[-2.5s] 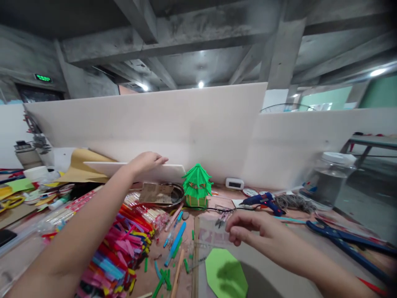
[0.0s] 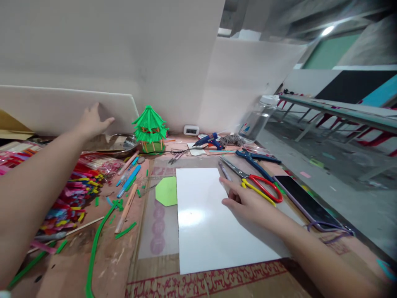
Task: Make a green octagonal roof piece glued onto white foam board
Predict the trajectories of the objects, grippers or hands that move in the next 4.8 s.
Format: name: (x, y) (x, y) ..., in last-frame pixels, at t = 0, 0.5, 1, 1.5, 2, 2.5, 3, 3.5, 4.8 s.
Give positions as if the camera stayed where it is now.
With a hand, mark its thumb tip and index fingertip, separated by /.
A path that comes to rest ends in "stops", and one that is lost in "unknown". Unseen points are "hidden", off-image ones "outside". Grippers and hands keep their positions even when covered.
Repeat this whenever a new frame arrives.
green paper octagon: (167, 191) (167, 191) (167, 191) (167, 191) (167, 191) (167, 191) (167, 191) hidden (162, 181)
L-shaped white foam board: (208, 219) (206, 224) outside outside (211, 243) (210, 256) (163, 169) (195, 237) (212, 227)
rectangular white foam board: (68, 112) (92, 126) stops
right hand: (224, 198)/(219, 179) (223, 199)/(217, 178) (265, 225)/(257, 223) (249, 232)/(233, 229) (239, 218)/(214, 198) (225, 225)/(208, 214) (253, 207)/(236, 216) (228, 213)/(229, 215) (233, 205)/(221, 197)

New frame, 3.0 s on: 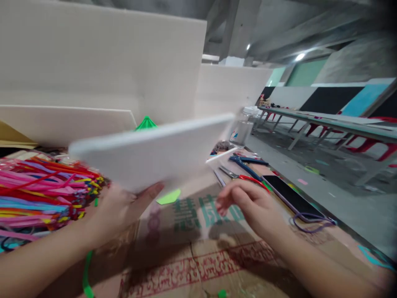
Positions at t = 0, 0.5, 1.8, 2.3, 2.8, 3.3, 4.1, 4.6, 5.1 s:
green paper octagon: (168, 196) hidden (158, 180) (181, 207) (178, 213) (187, 206) (183, 205) (185, 211) (185, 213)
L-shaped white foam board: (158, 156) (182, 204) (198, 201) (177, 207) (170, 203) (174, 203) stops
left hand: (155, 183)/(163, 168) (166, 183)/(173, 169) (161, 178)/(162, 168) (176, 201)/(181, 189) (168, 207)/(171, 195) (184, 208)/(184, 184) (174, 214)/(183, 213) (185, 235)/(185, 199) (182, 231)/(186, 202)
right hand: (231, 187)/(221, 199) (214, 198)/(217, 202) (221, 195)/(209, 187) (194, 208)/(189, 204) (198, 194)/(191, 189) (196, 184)/(188, 184) stops

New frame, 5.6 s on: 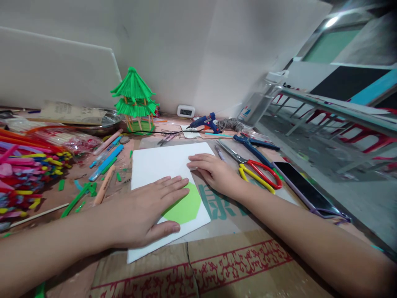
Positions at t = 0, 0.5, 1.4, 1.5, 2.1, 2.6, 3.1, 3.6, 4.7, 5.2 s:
blue hot glue gun: (203, 121) (203, 121) (203, 121) (203, 121) (211, 118) (229, 111) (232, 127) (223, 141) (214, 149) (213, 148)
left hand: (177, 228)/(187, 192) (174, 226)/(184, 194) (177, 227)/(183, 187) (179, 224)/(181, 183) (177, 212)/(178, 176) (172, 206)/(176, 202) (177, 220)/(184, 185) (175, 241)/(183, 184) (181, 223)/(188, 193) (179, 222)/(186, 185)
right hand: (197, 168)/(188, 167) (197, 168)/(187, 167) (220, 136)/(219, 131) (220, 130)/(221, 122) unknown

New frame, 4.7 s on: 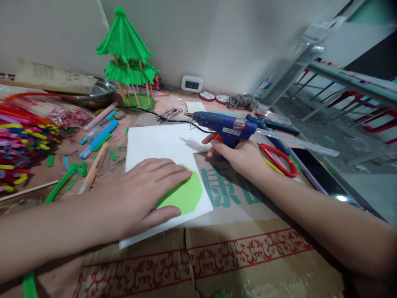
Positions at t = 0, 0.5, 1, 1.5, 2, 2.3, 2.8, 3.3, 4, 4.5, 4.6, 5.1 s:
green paper octagon: (181, 191) (182, 192) (179, 191) (194, 203) (169, 187) (169, 184) stops
blue hot glue gun: (225, 126) (223, 125) (224, 125) (222, 126) (254, 105) (222, 144) (189, 141) (197, 147) (193, 148) (192, 143) (193, 143) (202, 149)
left hand: (179, 208)/(190, 177) (178, 207)/(187, 168) (173, 208)/(179, 175) (182, 227)/(185, 194) (167, 163)/(154, 171) (151, 175)/(155, 176) (152, 190)/(151, 177) (152, 189)/(151, 180) (152, 188)/(150, 180) (153, 188)/(152, 179) stops
right hand: (211, 140)/(205, 141) (212, 140)/(205, 142) (212, 139)/(206, 141) (209, 143)/(205, 142) (234, 127)/(228, 140) (211, 161)/(212, 163) (189, 162)/(189, 159) (193, 163)/(199, 164) (188, 164)/(198, 163) (189, 162)/(199, 161) (193, 161)/(206, 160) (201, 172)/(206, 171)

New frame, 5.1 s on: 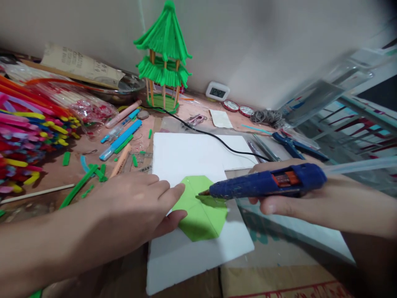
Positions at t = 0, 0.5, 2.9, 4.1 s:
blue hot glue gun: (270, 182) (270, 184) (305, 159) (290, 182)
right hand: (251, 204)/(247, 198) (252, 210)/(249, 200) (341, 182)/(261, 169) (291, 219)/(265, 188)

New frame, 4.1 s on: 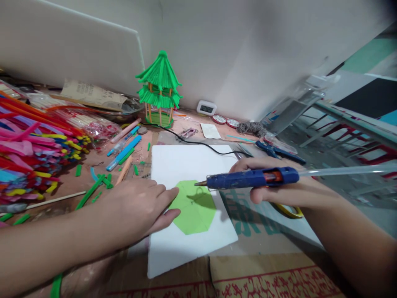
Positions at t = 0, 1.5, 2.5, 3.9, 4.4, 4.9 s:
blue hot glue gun: (253, 179) (236, 187) (241, 188) (247, 199) (245, 191) (242, 215)
left hand: (174, 209)/(173, 194) (174, 209)/(172, 194) (174, 208)/(172, 195) (174, 209)/(171, 196) (170, 198)/(173, 195) (169, 199)/(172, 195)
right hand: (250, 203)/(240, 186) (229, 209)/(239, 198) (236, 211)/(237, 199) (246, 229)/(247, 213) (237, 217)/(241, 203) (239, 254)/(243, 223)

